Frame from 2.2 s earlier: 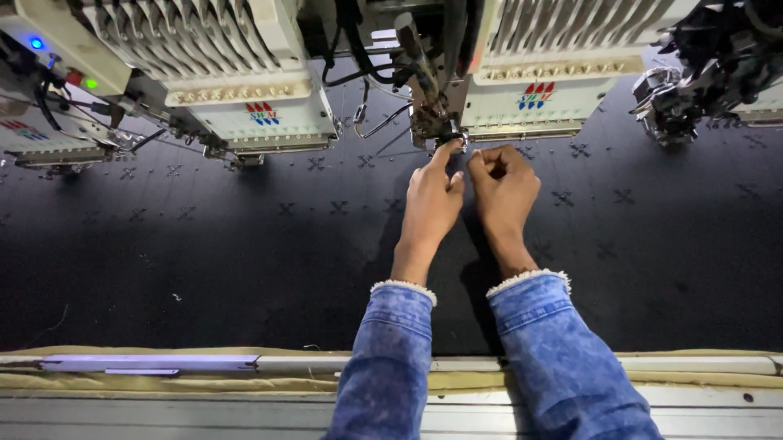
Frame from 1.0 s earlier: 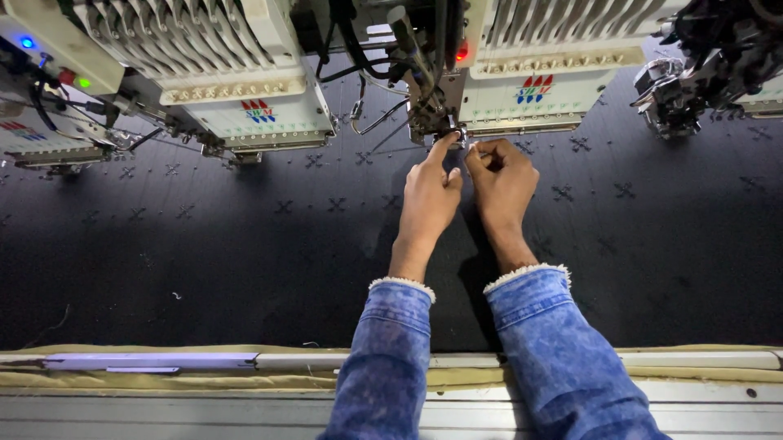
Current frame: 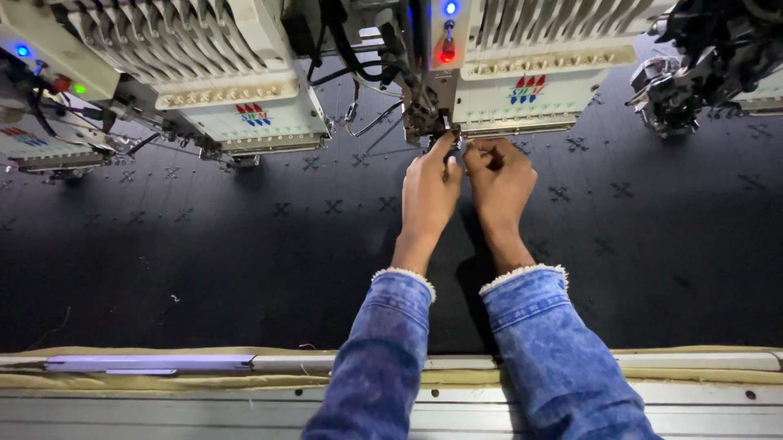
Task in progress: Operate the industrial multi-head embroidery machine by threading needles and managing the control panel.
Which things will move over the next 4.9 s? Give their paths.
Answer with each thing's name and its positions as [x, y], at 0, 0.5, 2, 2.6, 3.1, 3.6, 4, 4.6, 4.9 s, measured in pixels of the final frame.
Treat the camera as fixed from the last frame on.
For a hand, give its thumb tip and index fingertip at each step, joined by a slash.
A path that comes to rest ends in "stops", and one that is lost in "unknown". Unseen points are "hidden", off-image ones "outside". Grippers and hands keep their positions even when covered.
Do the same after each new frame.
left hand: [454, 162]/[457, 134] [452, 161]/[455, 132] [456, 145]/[454, 141] [459, 150]/[452, 148] [457, 146]/[453, 145] [459, 148]/[452, 150] [456, 151]/[453, 143] [461, 149]/[453, 149] [454, 155]/[451, 147]

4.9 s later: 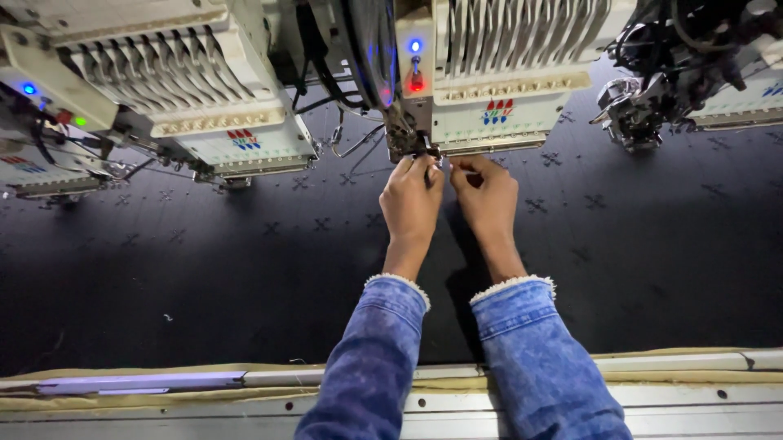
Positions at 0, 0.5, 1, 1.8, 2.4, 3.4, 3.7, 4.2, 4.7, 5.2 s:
thin dark embroidery thread: [445, 163] [448, 162] [449, 162] [437, 178] [448, 189] [445, 218] [424, 208] [435, 183] [438, 183] [438, 173]
left hand: [435, 172]/[432, 165] [439, 166]/[437, 165] [439, 164]/[435, 162] [395, 177]/[402, 174] [445, 205]/[453, 206] [448, 210]/[452, 206] [423, 196]/[429, 191] [430, 180]/[440, 193] [434, 173]/[434, 176] [423, 169]/[421, 176]
right hand: [455, 168]/[455, 162] [460, 162]/[460, 158] [458, 167]/[460, 161] [459, 184]/[455, 179] [451, 177]/[445, 171] [448, 252]/[435, 186] [426, 228]/[421, 225] [448, 185]/[445, 182] [445, 183]/[441, 179] [455, 176]/[460, 175]

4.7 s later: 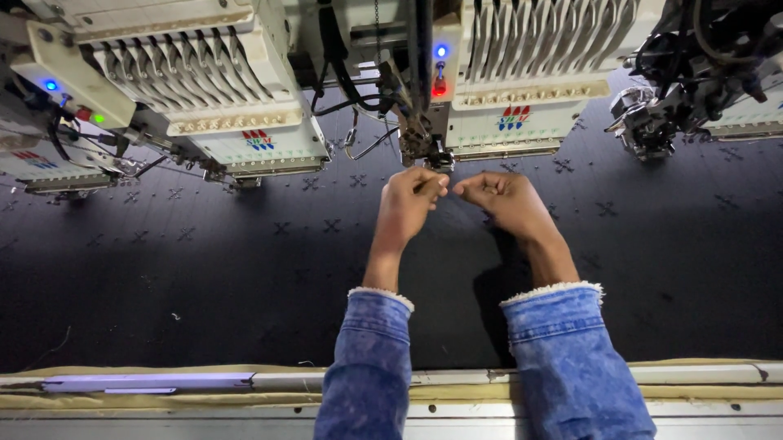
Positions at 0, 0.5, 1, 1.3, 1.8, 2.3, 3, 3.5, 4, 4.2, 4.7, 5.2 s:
thin dark embroidery thread: [450, 187] [449, 176] [454, 169] stops
left hand: [446, 177]/[445, 180] [435, 172]/[432, 179] [440, 185]/[446, 173] [439, 186]/[444, 172] [439, 186]/[444, 172] [444, 188]/[447, 160] stops
right hand: [458, 187]/[453, 183] [466, 180]/[470, 179] stops

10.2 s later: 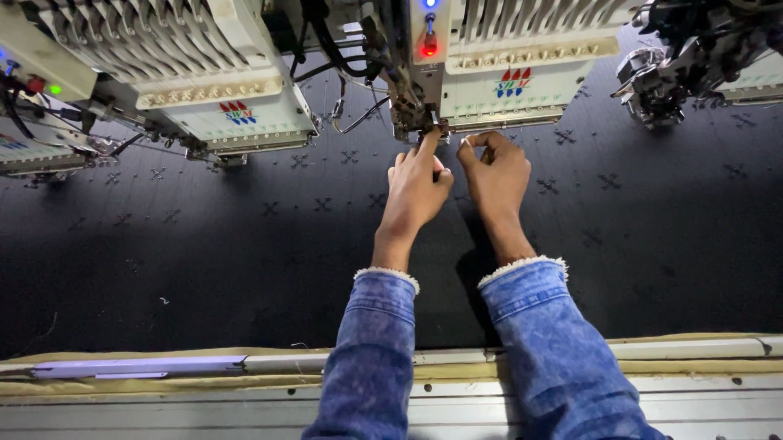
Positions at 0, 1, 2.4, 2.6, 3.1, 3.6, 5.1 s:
thin dark embroidery thread: [458, 141] [459, 138] [457, 141] [459, 139] [459, 138] [457, 139] [435, 158]
left hand: [446, 176]/[440, 126] [446, 176]/[441, 130] [448, 142]/[446, 139] [451, 138]/[445, 137] [453, 141]/[446, 138] [446, 147]/[445, 132] [417, 166]/[421, 165]
right hand: [466, 148]/[467, 148] [467, 144]/[468, 147] [465, 145]/[468, 148] [465, 145]/[468, 147] [464, 145]/[468, 147] [467, 145]/[469, 146] [452, 174]/[449, 161]

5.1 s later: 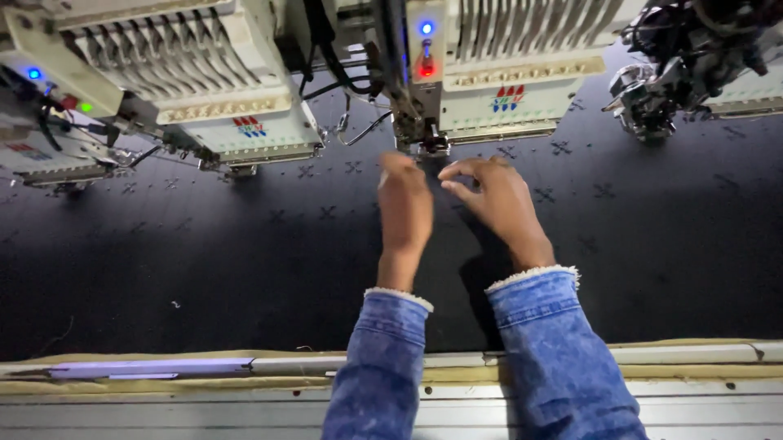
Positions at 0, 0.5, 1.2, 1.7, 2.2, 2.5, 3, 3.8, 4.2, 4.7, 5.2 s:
thin dark embroidery thread: [431, 171] [431, 172] [457, 185] [461, 179] [474, 192] [458, 207] [434, 180] [434, 173] [435, 162] stops
left hand: [414, 179]/[417, 178] [411, 169]/[423, 170] [447, 192]/[457, 189] [434, 189]/[448, 187] [442, 171]/[449, 167] [461, 203]/[457, 203] [433, 181]/[438, 179] [429, 164]/[431, 169] [419, 161]/[418, 166] [425, 169]/[423, 175] [424, 171]/[425, 177]
right hand: [445, 186]/[442, 174] [451, 190]/[444, 176] [468, 188]/[466, 182] [469, 190]/[465, 186] [481, 266]/[470, 267] [518, 107]/[447, 110] [436, 186]/[430, 187] [447, 177]/[443, 173] [449, 163]/[456, 165] [454, 158]/[462, 162] [453, 157]/[460, 161]

